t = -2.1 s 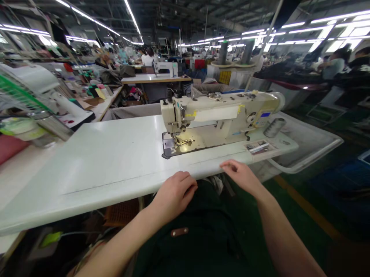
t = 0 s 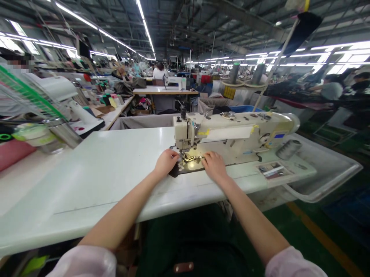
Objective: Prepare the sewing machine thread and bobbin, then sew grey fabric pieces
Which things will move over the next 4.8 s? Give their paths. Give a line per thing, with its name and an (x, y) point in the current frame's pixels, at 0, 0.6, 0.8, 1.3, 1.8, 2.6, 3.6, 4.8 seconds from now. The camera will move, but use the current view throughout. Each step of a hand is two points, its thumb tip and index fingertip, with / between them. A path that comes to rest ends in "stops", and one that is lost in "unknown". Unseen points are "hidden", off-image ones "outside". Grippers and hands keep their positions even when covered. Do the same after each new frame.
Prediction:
right hand: (203, 160)/(203, 158) (190, 153)/(190, 155) (190, 153)/(190, 155) (188, 154)/(189, 156) stops

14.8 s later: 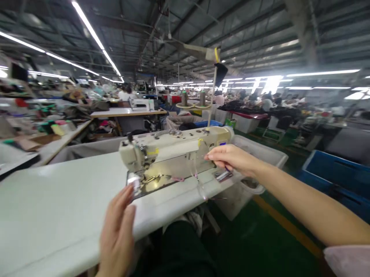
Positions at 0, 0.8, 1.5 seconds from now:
thin-framed eyeglasses: (198, 174) (54, 250) (117, 231)
right hand: (208, 158)/(206, 161) (76, 235)/(82, 236) (140, 243)/(132, 241)

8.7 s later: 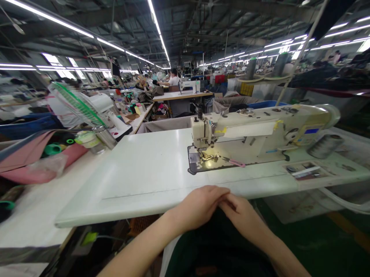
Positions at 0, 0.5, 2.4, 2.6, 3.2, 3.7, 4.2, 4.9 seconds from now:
pink thread snips: (236, 163) (237, 160) (229, 186) (230, 187) (233, 173) (243, 167) stops
thin grey sewing thread: hidden hidden (218, 188) (217, 188) (209, 184) (196, 153) (199, 153) (199, 154)
left hand: (219, 200)/(230, 193) (229, 215)/(232, 219) (219, 187)/(217, 194) (218, 188)/(217, 194) (209, 183)/(208, 188) (192, 153)/(194, 155) (196, 154)/(197, 157) (196, 154)/(197, 157)
right hand: (219, 198)/(218, 204) (238, 162)/(235, 161) (220, 184)/(216, 183) (217, 185)/(219, 190) (228, 173)/(230, 171) (216, 154)/(214, 155) (206, 152)/(206, 153) (206, 152)/(205, 153)

